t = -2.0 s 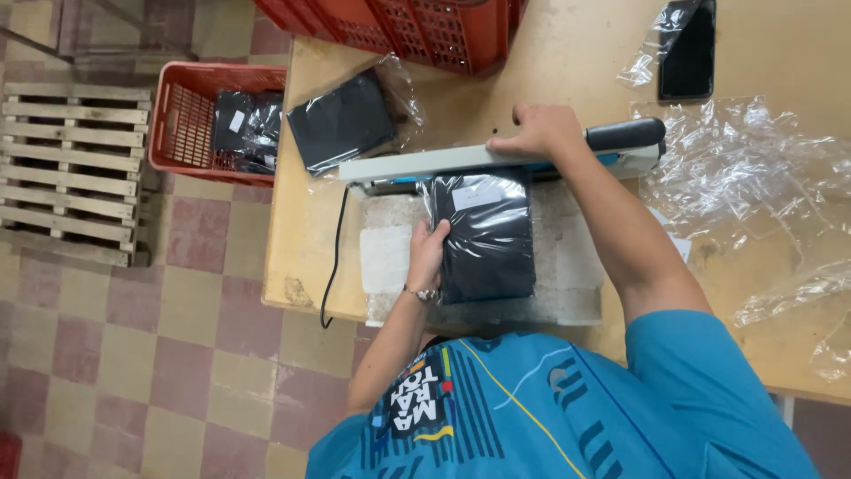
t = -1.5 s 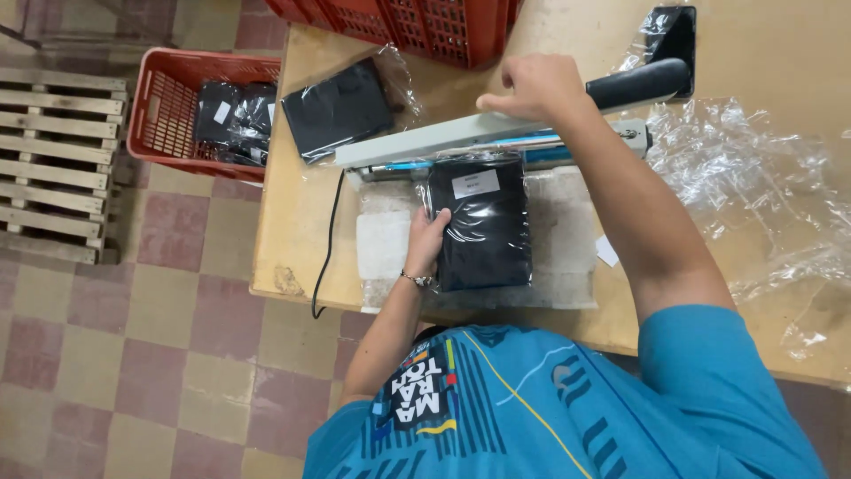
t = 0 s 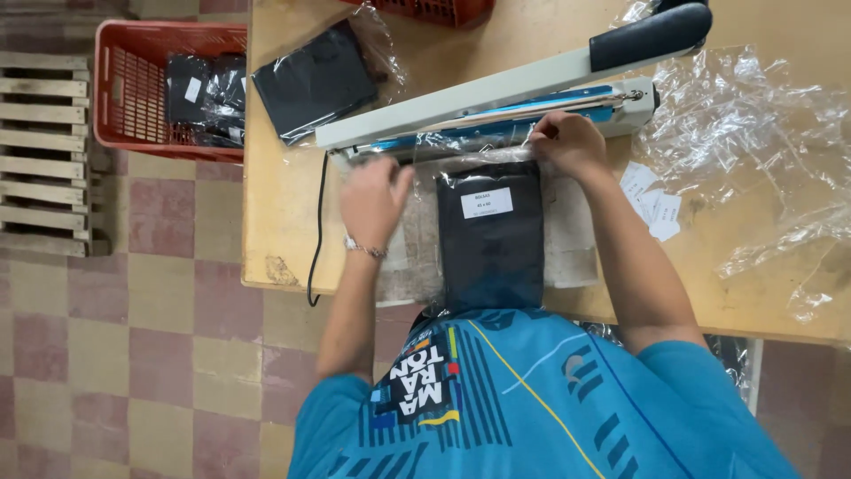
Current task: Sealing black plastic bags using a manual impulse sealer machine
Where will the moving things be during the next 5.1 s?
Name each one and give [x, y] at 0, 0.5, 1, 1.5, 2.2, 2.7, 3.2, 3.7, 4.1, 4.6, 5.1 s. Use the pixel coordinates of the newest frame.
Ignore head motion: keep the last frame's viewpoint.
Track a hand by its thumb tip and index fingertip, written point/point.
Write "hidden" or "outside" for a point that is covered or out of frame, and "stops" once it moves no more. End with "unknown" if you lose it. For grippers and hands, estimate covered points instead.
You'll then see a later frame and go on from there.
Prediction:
impulse sealer with black handle: [499, 109] [499, 109] [499, 109] [499, 109] [480, 117] [486, 119] [491, 114] [492, 118] [499, 117] stops
black packet in clear wrap: [489, 233] [494, 218] [500, 205] [500, 201] [500, 202] [502, 204] [500, 197] [493, 199] stops
left hand: [417, 171]/[404, 174] [424, 92]/[407, 106] [430, 99]/[430, 102] [429, 100]/[427, 102] [432, 105]/[430, 101] [428, 101]/[431, 99] [433, 195]/[425, 209] [434, 187]/[433, 205] [436, 180]/[438, 191] [469, 186]/[456, 180] [464, 186]/[448, 179]
right hand: [531, 139]/[535, 133] [540, 110]/[545, 122] [547, 84]/[550, 66] [530, 132]/[540, 139] [492, 84]/[521, 82] [489, 99]/[524, 85] [488, 99]/[529, 92] [487, 95]/[527, 90] stops

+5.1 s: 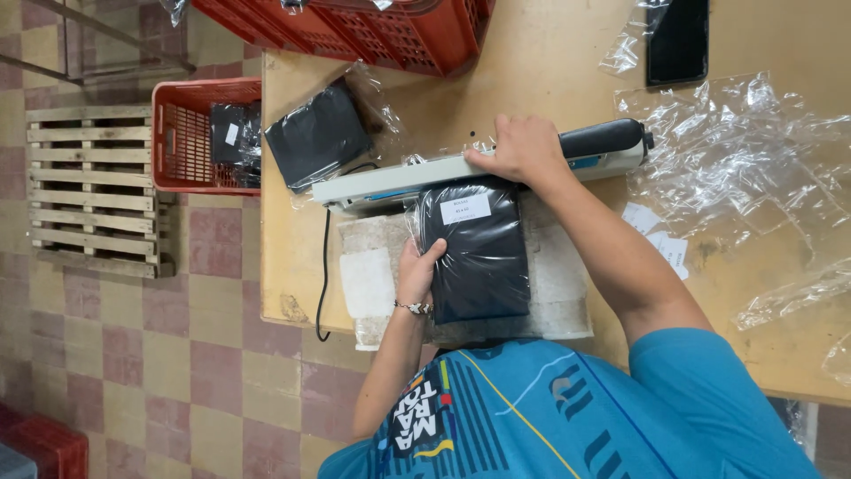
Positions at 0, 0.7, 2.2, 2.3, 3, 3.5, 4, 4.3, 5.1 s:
impulse sealer with black handle: [479, 170] [474, 172] [491, 165] [489, 162] [469, 154] stops
black packet in clear wrap: [475, 250] [451, 257] [413, 264] [409, 265] [309, 182] [245, 143] stops
black packet in clear wrap: [319, 134] [319, 134] [319, 134] [319, 134] [319, 134] [308, 141] [349, 124] [325, 145] [389, 255]
left hand: [448, 238]/[434, 230] [436, 238]/[429, 229] [365, 299]/[346, 292] [356, 311]/[335, 303] [151, 388]/[123, 377] [255, 185]/[254, 180] [309, 143]/[303, 128] [290, 153]/[289, 139] [359, 291]/[336, 280]
right hand: [465, 152]/[508, 138] [464, 152]/[501, 135] [471, 155]/[500, 128] [464, 152]/[491, 121] [246, 225]/[255, 207] [319, 295]/[324, 298] [422, 320]/[422, 323] [407, 308]/[409, 312] [651, 253]/[675, 261]

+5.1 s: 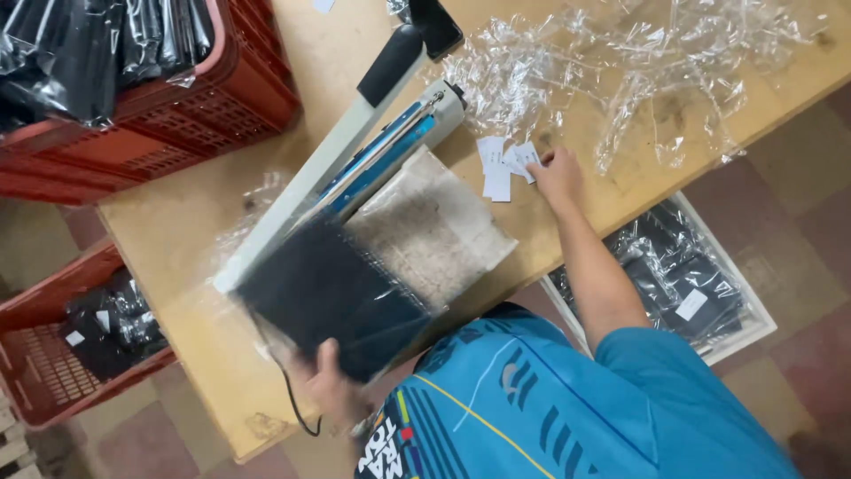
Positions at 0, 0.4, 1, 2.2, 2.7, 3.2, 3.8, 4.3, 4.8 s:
black packet in clear wrap: [335, 295] [393, 284] [424, 285] [421, 288] [421, 288] [421, 288] [421, 288] [421, 288] [409, 291]
small white paper label: [525, 160] [532, 161] [446, 168] [381, 288] [381, 288] [381, 288] [381, 288] [381, 288] [368, 285]
clear plastic offcut strip: hidden hidden hidden [381, 149] [468, 124] [641, 43] hidden hidden hidden
left hand: [328, 338]/[301, 346] [357, 308]/[327, 314] [360, 246]/[334, 231] [327, 255]/[319, 248] [269, 306]/[260, 307] [270, 292]/[257, 295] [271, 290]/[244, 293] [297, 314]/[270, 314] [311, 262]/[313, 263]
right hand: [527, 166]/[544, 160] [539, 161]/[545, 157] [453, 166]/[449, 162] [356, 150]/[362, 140] [465, 121]/[466, 131] [614, 47]/[655, 17] [454, 129]/[440, 88] [455, 209]/[471, 175] [381, 212]/[384, 204]

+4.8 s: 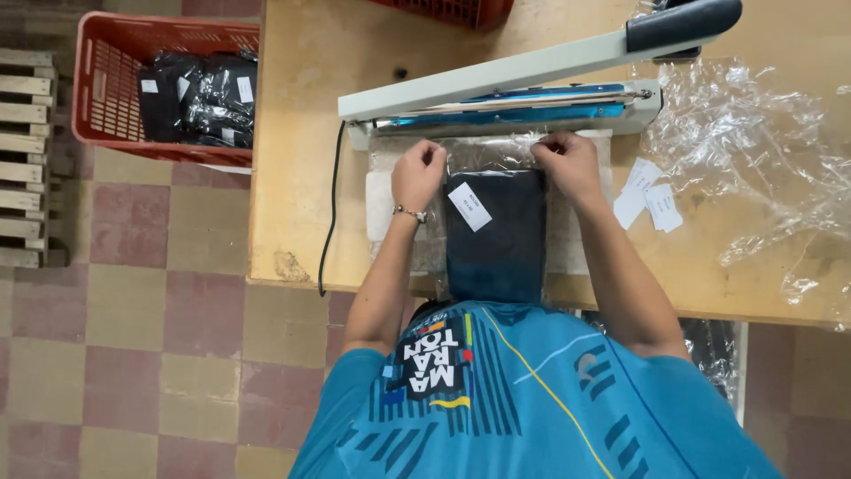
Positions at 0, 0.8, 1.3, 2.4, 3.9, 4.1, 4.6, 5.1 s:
impulse sealer with black handle: [512, 93] [512, 93] [512, 93] [512, 93] [497, 103] [498, 101] [503, 99] [508, 99]
black packet in clear wrap: [495, 236] [521, 265] [503, 222] [495, 189] stops
small white paper label: [469, 206] [496, 271] [480, 191] [476, 149] [476, 145] [477, 146] [477, 143] [483, 142]
left hand: [443, 152]/[440, 155] [436, 215]/[437, 219] [436, 146]/[426, 146] [430, 122]/[427, 117] [449, 171]/[433, 171] [446, 178]/[440, 186] [454, 162]/[446, 176] [479, 152]/[457, 168]
right hand: [530, 151]/[536, 146] [614, 215]/[617, 215] [551, 114]/[550, 116] [552, 94]/[561, 106] [501, 89]/[525, 74] [501, 90]/[526, 72] [502, 81]/[531, 62] [505, 78]/[534, 61]

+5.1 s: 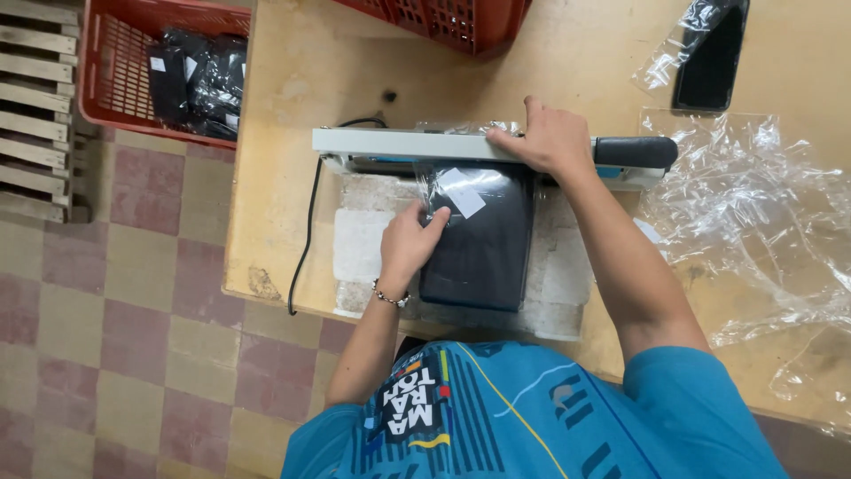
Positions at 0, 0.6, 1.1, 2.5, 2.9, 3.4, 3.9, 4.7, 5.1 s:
black packet in clear wrap: [476, 237] [477, 236] [477, 235] [479, 231] [479, 230] [469, 227] [483, 217] [470, 234] [471, 262]
small white paper label: [461, 193] [459, 191] [459, 189] [461, 187] [461, 185] [453, 185] [465, 175] [457, 192] [451, 236]
left hand: [450, 211]/[430, 219] [455, 215]/[439, 208] [445, 214]/[433, 206] [451, 215]/[433, 203] [448, 216]/[429, 204] [455, 211]/[428, 202] [459, 216]/[433, 204] [438, 251]/[417, 228] [427, 292]/[417, 261]
right hand: [487, 132]/[530, 108] [490, 134]/[529, 110] [490, 134]/[529, 113] [488, 133]/[527, 114] [488, 133]/[528, 113] [485, 136]/[526, 97] [487, 131]/[524, 94] [497, 157]/[532, 159] [460, 194]/[485, 179]

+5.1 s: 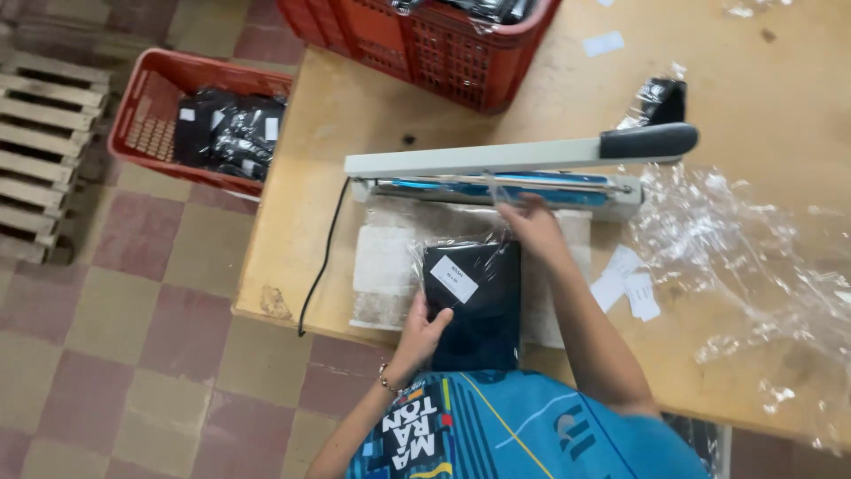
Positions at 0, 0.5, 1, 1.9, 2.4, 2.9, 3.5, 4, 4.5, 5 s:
black packet in clear wrap: [472, 303] [382, 312] [219, 130] stops
black packet in clear wrap: hidden hidden hidden hidden outside [429, 74] [447, 124] [432, 95] [413, 309] [464, 390]
small white paper label: [453, 278] [359, 299] [278, 195] [212, 110] stops
clear plastic offcut strip: [505, 196] hidden hidden [802, 314] hidden hidden hidden hidden hidden hidden
left hand: [448, 308]/[438, 279] [345, 330]/[326, 299] [166, 163]/[126, 148] outside outside [430, 58]/[373, 70] [423, 108]/[397, 58] [406, 96]/[398, 97] [420, 296]/[403, 293] [451, 395]/[433, 382]

